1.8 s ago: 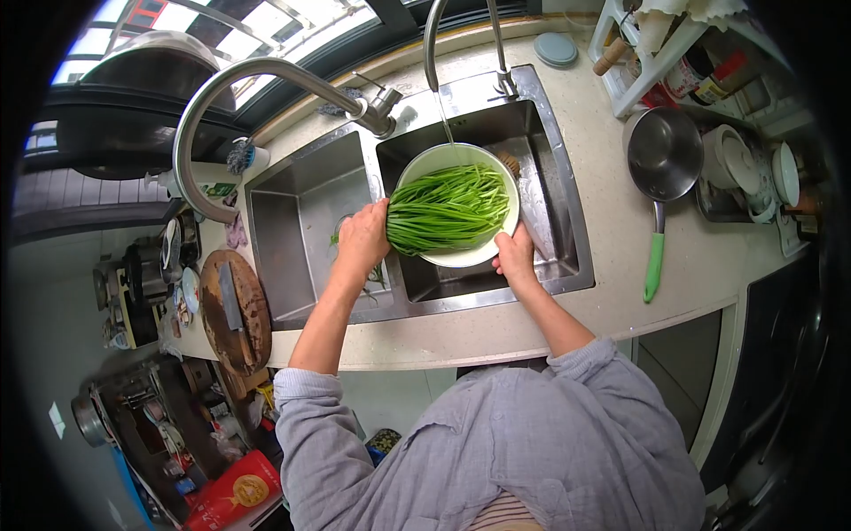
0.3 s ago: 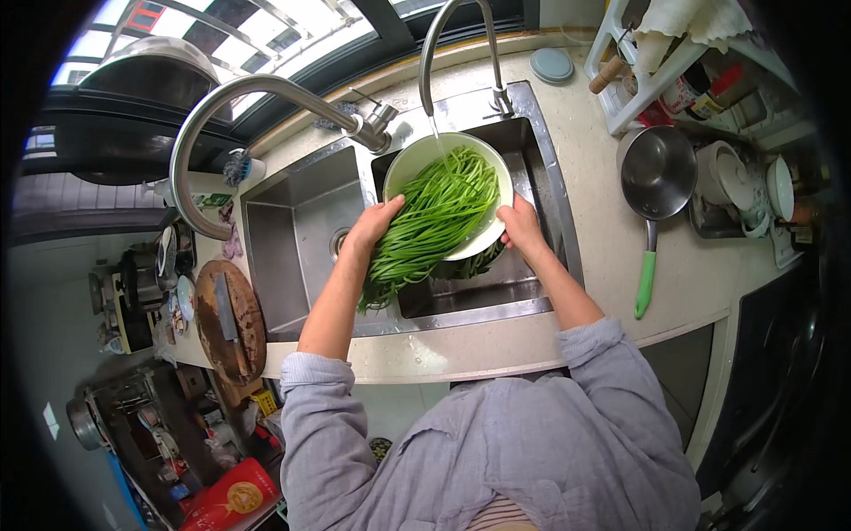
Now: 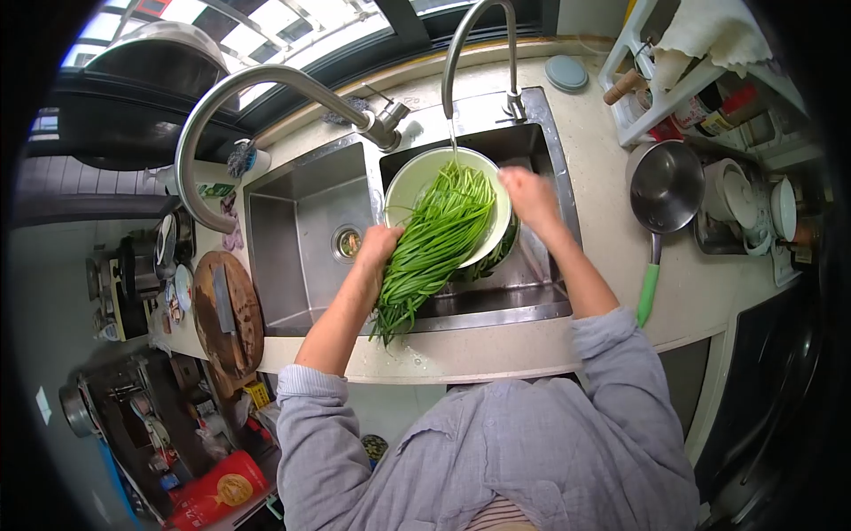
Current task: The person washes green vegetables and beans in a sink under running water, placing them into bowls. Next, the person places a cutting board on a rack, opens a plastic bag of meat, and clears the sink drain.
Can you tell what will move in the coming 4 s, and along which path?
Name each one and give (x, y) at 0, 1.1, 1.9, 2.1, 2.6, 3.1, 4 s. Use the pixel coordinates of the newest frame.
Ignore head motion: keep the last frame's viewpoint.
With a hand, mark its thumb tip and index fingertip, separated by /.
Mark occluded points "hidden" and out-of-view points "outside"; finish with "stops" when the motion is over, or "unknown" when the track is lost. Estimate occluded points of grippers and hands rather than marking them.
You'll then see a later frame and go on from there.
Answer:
white bowl: (447, 208) (265, 305) (194, 291) stops
bunch of green chives: (429, 239) (272, 338) (197, 309) (196, 306) (197, 307) (190, 312) (192, 312)
cleaver with wooden handle: (223, 304) (223, 304) (223, 304) (223, 304) (235, 308) (183, 347) (196, 343)
left hand: (403, 230)/(406, 234) (244, 339)/(252, 337) (194, 352)/(178, 340) (193, 347)/(178, 337) (205, 350)/(196, 336) (193, 353)/(190, 348) (194, 354)/(194, 351)
right hand: (502, 174)/(507, 175) (267, 321)/(267, 301) (200, 286)/(199, 277) (190, 283)/(198, 276) (232, 337)/(235, 318) (199, 385)/(190, 379) (209, 371)/(203, 366)

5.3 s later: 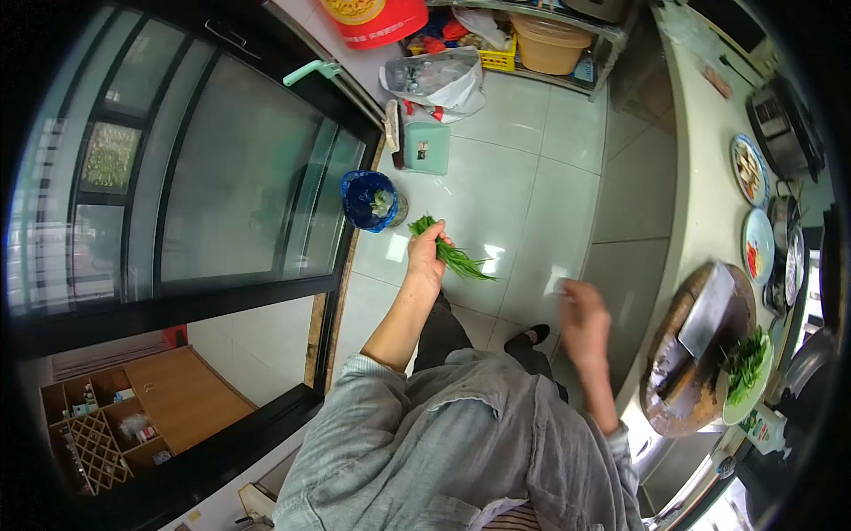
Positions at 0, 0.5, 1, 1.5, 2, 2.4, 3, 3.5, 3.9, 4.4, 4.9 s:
white bowl: (747, 377) (747, 377) (747, 377) (747, 377) (747, 377) (747, 377) (746, 371) (745, 375) (718, 426) (617, 522) outside
bunch of green chives: (745, 361) (745, 361) (745, 361) (745, 361) (745, 361) (745, 361) (744, 365) (747, 383) (730, 423) (630, 526) outside
left hand: (442, 222)/(436, 226) (350, 171)/(357, 171) (332, 153)/(330, 167) (341, 168)/(337, 167) (456, 156)/(457, 143) (720, 401)/(737, 401) (729, 377)/(726, 368) (723, 453)/(724, 447) (711, 442)/(713, 431) (612, 527)/(616, 522) outside
right hand: (566, 300)/(569, 286) (354, 210)/(359, 196) (396, 209)/(400, 204) (398, 222)/(402, 217) (520, 253)/(527, 242) (700, 427)/(705, 425) (724, 410)/(717, 412) (730, 426)/(728, 424) (693, 461)/(698, 453) outside outside

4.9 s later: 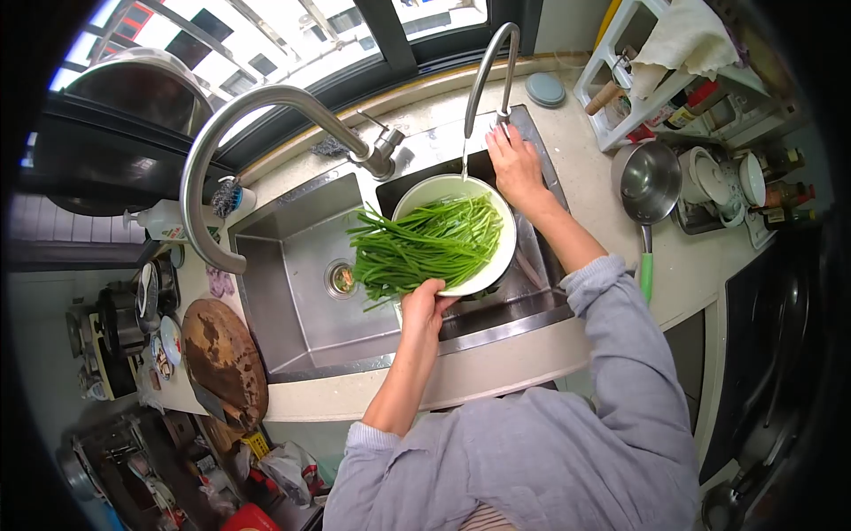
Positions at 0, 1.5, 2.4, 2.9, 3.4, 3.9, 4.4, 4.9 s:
left hand: (440, 281)/(440, 271) (452, 280)/(447, 270) (463, 270)/(465, 264) (444, 227)/(447, 212) (481, 253)/(474, 229) (476, 270)/(478, 231) (365, 225)/(365, 202) (366, 224)/(363, 223)
right hand: (501, 155)/(491, 133) (472, 265)/(459, 238) (509, 243)/(523, 216) (508, 253)/(507, 246) (507, 253)/(506, 244) (506, 251)/(505, 237) stops

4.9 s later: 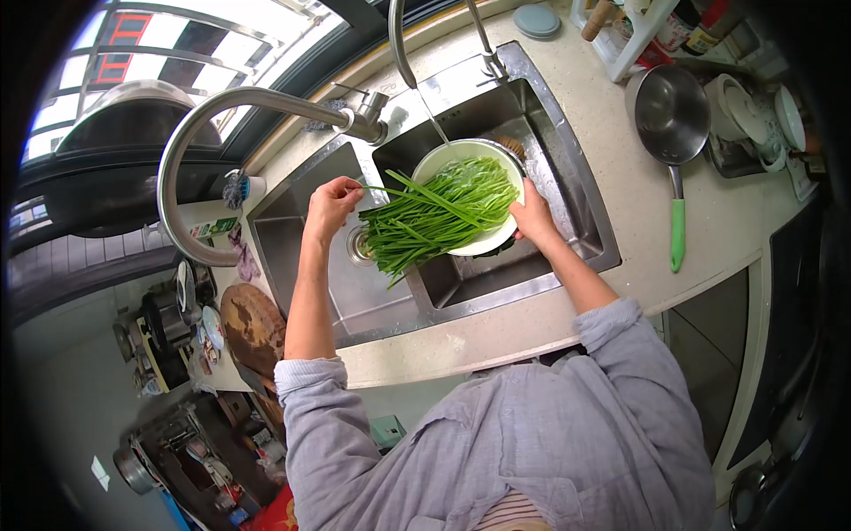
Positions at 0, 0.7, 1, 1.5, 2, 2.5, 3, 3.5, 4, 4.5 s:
white bowl: (467, 196) (466, 196) (465, 198) (464, 198) (461, 197) (462, 198) (463, 197) (472, 188) (481, 167) (554, 140)
bunch of green chives: (436, 212) (434, 214) (433, 214) (439, 208) (418, 207) (425, 223) (427, 219) (432, 217) (434, 193) (509, 173)
left hand: (361, 193)/(358, 192) (360, 199)/(346, 196) (451, 198)/(457, 186) (440, 192)/(441, 178) (462, 201)/(481, 182) (487, 227)/(484, 188) (472, 229)/(473, 203) (483, 265)/(486, 260) (444, 219)/(444, 209) (551, 229)/(539, 203)
right hand: (514, 202)/(514, 185) (516, 204)/(516, 189) (516, 203)/(517, 188) (516, 204)/(517, 189) (517, 202)/(517, 189) (513, 205)/(514, 188) (516, 203)/(514, 186) (526, 201)/(516, 181) (536, 193)/(525, 169) (618, 148)/(608, 126)

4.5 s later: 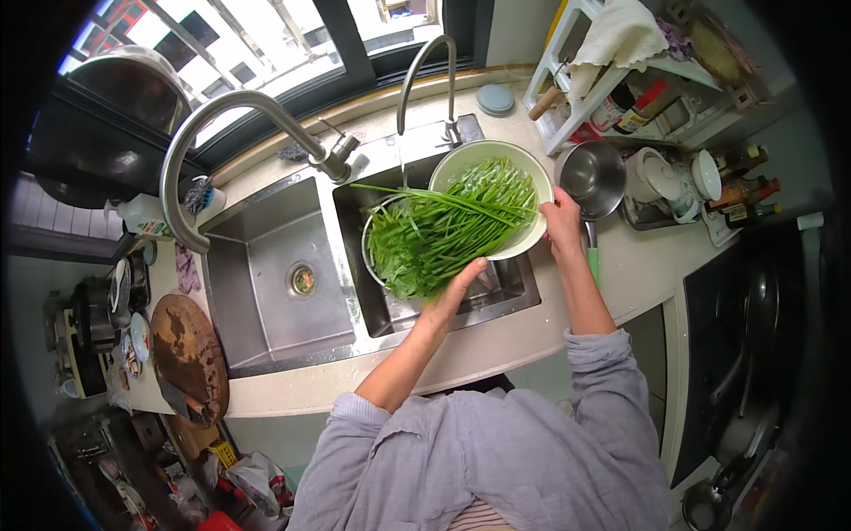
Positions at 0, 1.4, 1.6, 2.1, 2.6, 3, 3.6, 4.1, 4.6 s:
white bowl: (491, 199) (516, 172) (517, 171) (520, 170) stops
bunch of green chives: (449, 223) (501, 212) (502, 211) (511, 214) (517, 203) stops
green beans and leafy greens: (392, 239) (392, 239) (392, 239) (392, 239) (395, 242) (384, 241) (397, 238) (407, 247) (406, 249)
left hand: (484, 262)/(474, 244) (503, 272)/(506, 266) (492, 272)/(493, 260) (416, 259)/(416, 244) (427, 270)/(423, 249) (403, 260)/(381, 237) (419, 258)/(406, 225) (421, 274)/(413, 244) (402, 251)/(395, 236)
right hand: (543, 205)/(537, 188) (552, 217)/(537, 212) (563, 212)/(536, 207) (520, 184)/(523, 175) (547, 151)/(536, 133) (418, 264)/(411, 249) (433, 253)/(424, 235) (435, 255)/(440, 234) (434, 174)/(436, 156)

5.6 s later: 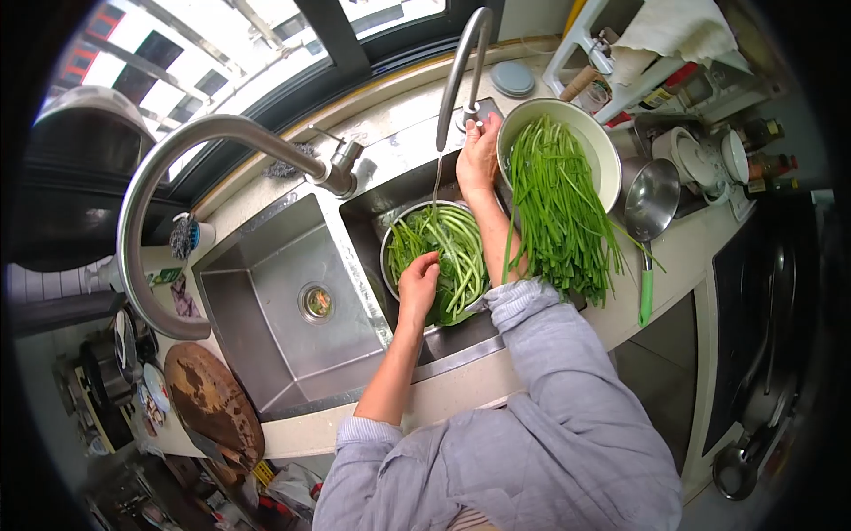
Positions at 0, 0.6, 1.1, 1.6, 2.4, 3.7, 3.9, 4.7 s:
bunch of green chives: (558, 207) (558, 207) (585, 205) (591, 211) stops
cleaver with wooden handle: (193, 445) (193, 445) (193, 445) (193, 445) (193, 445) (191, 430) (183, 421) (190, 417)
steel saucepan with green handle: (652, 200) (652, 200) (665, 215) (662, 203) (676, 241) hidden hidden hidden
left hand: (435, 265)/(434, 255) (476, 227)/(476, 215) (548, 210)/(544, 196) (493, 259)/(479, 250) (406, 361)/(400, 353) (250, 483)/(248, 478) (222, 476)/(216, 474) (217, 468)/(219, 462)
right hand: (469, 122)/(487, 115) (547, 330)/(543, 320) (660, 283)/(669, 265) (672, 266)/(684, 248) (484, 303)/(479, 290) (213, 440)/(208, 425) (219, 440)/(209, 422) (238, 437)/(233, 422)

